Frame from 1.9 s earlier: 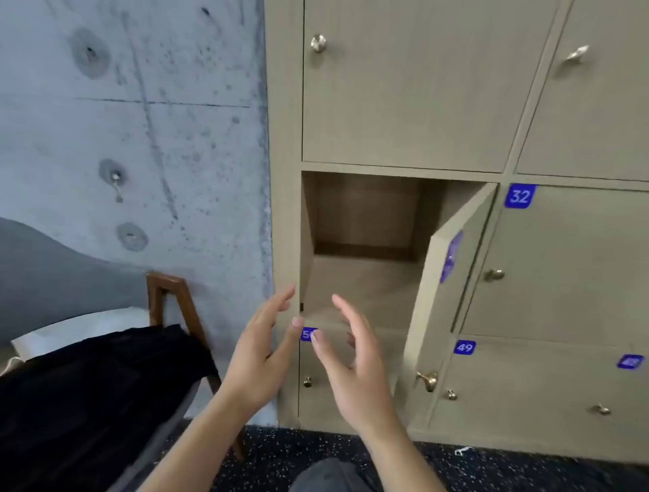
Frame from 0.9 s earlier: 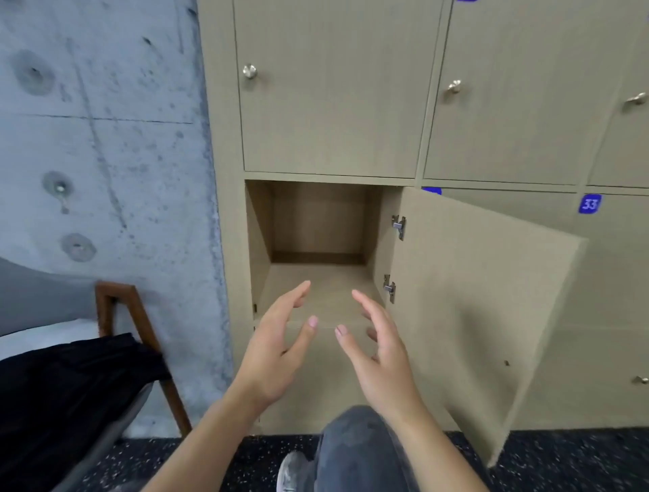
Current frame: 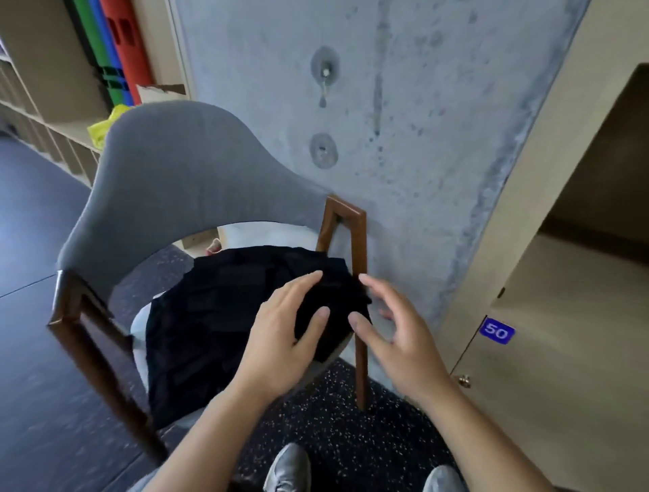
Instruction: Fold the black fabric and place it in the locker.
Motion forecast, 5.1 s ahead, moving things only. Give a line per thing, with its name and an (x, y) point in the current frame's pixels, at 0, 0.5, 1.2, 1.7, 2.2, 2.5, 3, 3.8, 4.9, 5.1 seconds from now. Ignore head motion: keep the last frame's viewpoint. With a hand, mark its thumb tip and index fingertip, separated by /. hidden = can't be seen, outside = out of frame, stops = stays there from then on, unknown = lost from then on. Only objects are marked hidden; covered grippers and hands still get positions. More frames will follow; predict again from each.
folded black fabric band: (243, 292) (243, 292) (237, 297) (334, 279) (522, 295) (591, 307) (587, 307) (562, 299) (528, 244) (527, 243)
left hand: (328, 309)/(324, 273) (211, 306)/(209, 284) (217, 308)/(222, 281) (320, 289)/(325, 262) (487, 306)/(498, 275) (542, 314)/(555, 287) (551, 317)/(551, 283) (540, 316)/(542, 288) (531, 276)/(525, 248) (534, 277)/(527, 248)
right hand: (355, 316)/(360, 278) (274, 302)/(272, 276) (263, 306)/(255, 280) (357, 298)/(355, 263) (539, 319)/(552, 280) (610, 332)/(625, 298) (595, 330)/(609, 302) (564, 325)/(559, 308) (533, 260)/(530, 246) (532, 260)/(530, 246)

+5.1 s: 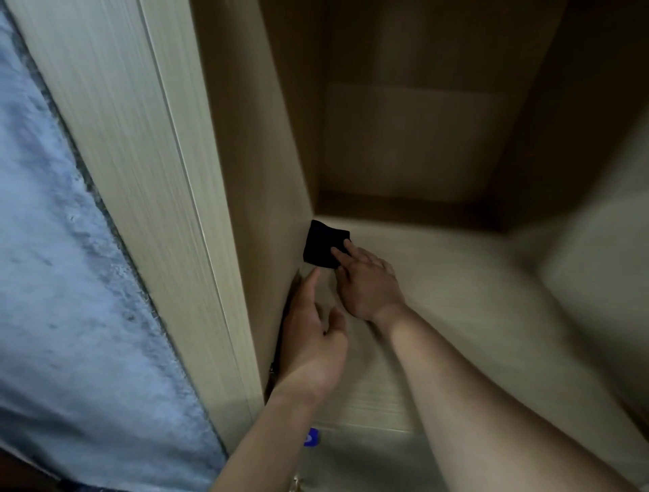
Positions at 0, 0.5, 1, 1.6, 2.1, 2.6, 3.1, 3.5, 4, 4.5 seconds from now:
left hand: (337, 305)/(318, 261) (336, 306)/(319, 264) (394, 346)/(370, 287) outside/(88, 450) outside unknown
right hand: (339, 266)/(334, 243) (346, 268)/(342, 241) (380, 344)/(374, 312) (232, 490)/(219, 438) outside outside outside outside outside outside/(469, 425)

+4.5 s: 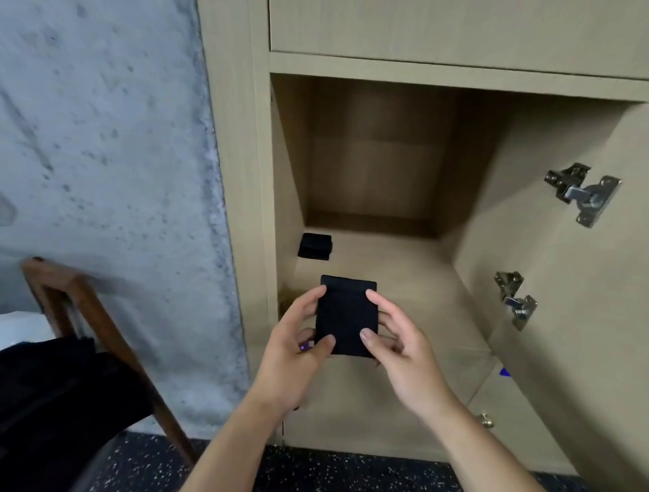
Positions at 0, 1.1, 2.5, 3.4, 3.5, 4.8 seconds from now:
folded black fabric band: (347, 315) (335, 254) (316, 242) stops
left hand: (331, 336)/(326, 285) (320, 292)/(311, 263) (324, 284)/(312, 259) (324, 286)/(313, 261) (325, 288)/(314, 262) (52, 404)/(40, 368)
right hand: (364, 334)/(365, 295) (348, 262)/(351, 245) (329, 256)/(333, 243) (336, 264)/(341, 252) (338, 272)/(342, 260) (151, 375)/(153, 343)

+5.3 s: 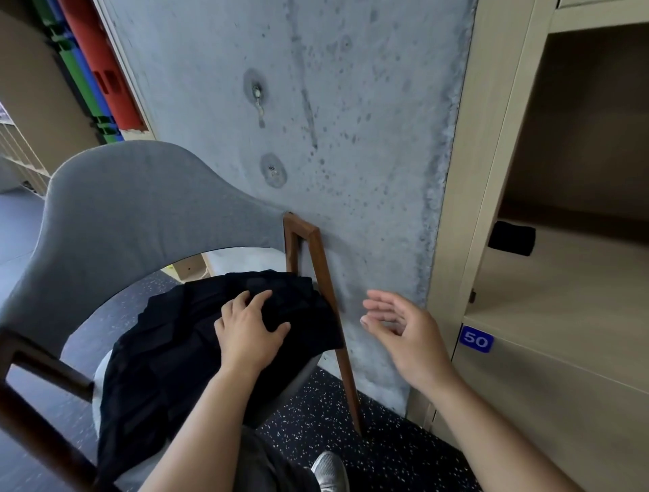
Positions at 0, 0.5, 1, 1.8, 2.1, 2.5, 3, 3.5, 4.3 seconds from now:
folded black fabric band: (272, 314) (281, 318) (318, 315) (534, 302) (566, 292) (563, 290) (552, 254) (532, 233) (515, 233)
left hand: (288, 319)/(266, 287) (277, 308)/(278, 299) (301, 287)/(309, 286) (510, 323)/(518, 278) (536, 315)/(543, 269) (539, 305)/(545, 264) (527, 289)/(514, 254) (526, 279)/(514, 248) (533, 276)/(517, 248)
right hand: (364, 319)/(368, 294) (363, 320)/(367, 294) (378, 319)/(377, 296) (555, 319)/(555, 287) (594, 318)/(606, 277) (590, 311)/(590, 286) (566, 271)/(578, 250) (544, 243)/(550, 227) (530, 238)/(538, 228)

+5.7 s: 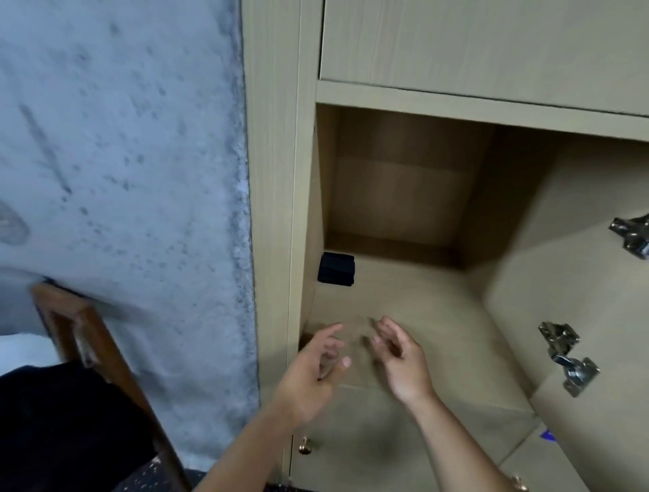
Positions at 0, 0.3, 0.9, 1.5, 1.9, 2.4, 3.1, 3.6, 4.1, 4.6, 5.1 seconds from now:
folded black fabric band: hidden hidden hidden hidden hidden (0, 430) (18, 415) (47, 416) (251, 373) (359, 333) (374, 309)
left hand: (347, 363)/(345, 328) (278, 386)/(279, 347) (100, 456)/(98, 405) (43, 451)/(31, 420) (64, 451)/(62, 421) (60, 441)/(38, 401) (58, 411)/(55, 405) (33, 401)/(41, 389) (235, 391)/(247, 349) (334, 340)/(339, 309) (353, 323)/(352, 291)
right hand: (372, 345)/(378, 323) (333, 364)/(340, 324) (220, 457)/(226, 392) (214, 460)/(216, 397) (215, 459)/(217, 397) (217, 459)/(219, 397) (217, 455)/(217, 393) (215, 451)/(219, 387) (286, 383)/(286, 345) (380, 350)/(386, 316) (397, 319)/(400, 301)

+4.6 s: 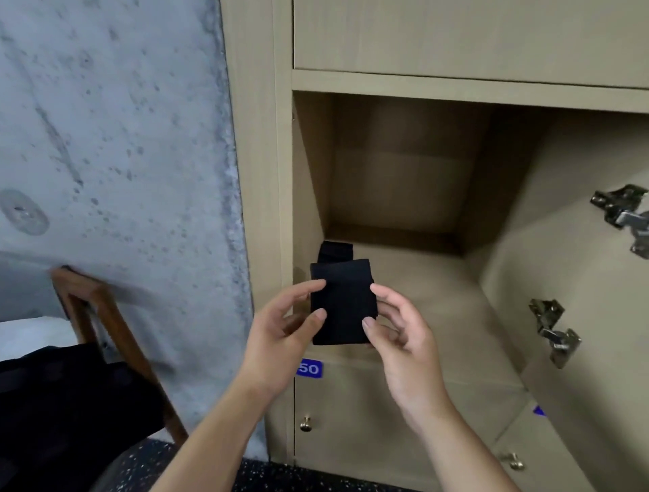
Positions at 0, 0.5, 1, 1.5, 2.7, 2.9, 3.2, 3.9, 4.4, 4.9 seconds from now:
folded black fabric band: (343, 301) (362, 285) (352, 250) (337, 249) stops
left hand: (322, 310)/(326, 282) (344, 299)/(343, 270) (338, 301)/(325, 271) (337, 303)/(325, 270) (338, 302)/(327, 270) (338, 309)/(327, 275) (317, 327)/(312, 291) (116, 422)/(101, 372) outside outside
right hand: (365, 320)/(370, 289) (387, 296)/(390, 279) (368, 258)/(372, 247) (353, 252)/(356, 244) (356, 263)/(360, 258) (359, 268)/(362, 259) (341, 301)/(345, 285) (172, 395)/(176, 366) (153, 421)/(153, 391) (169, 416)/(169, 387)

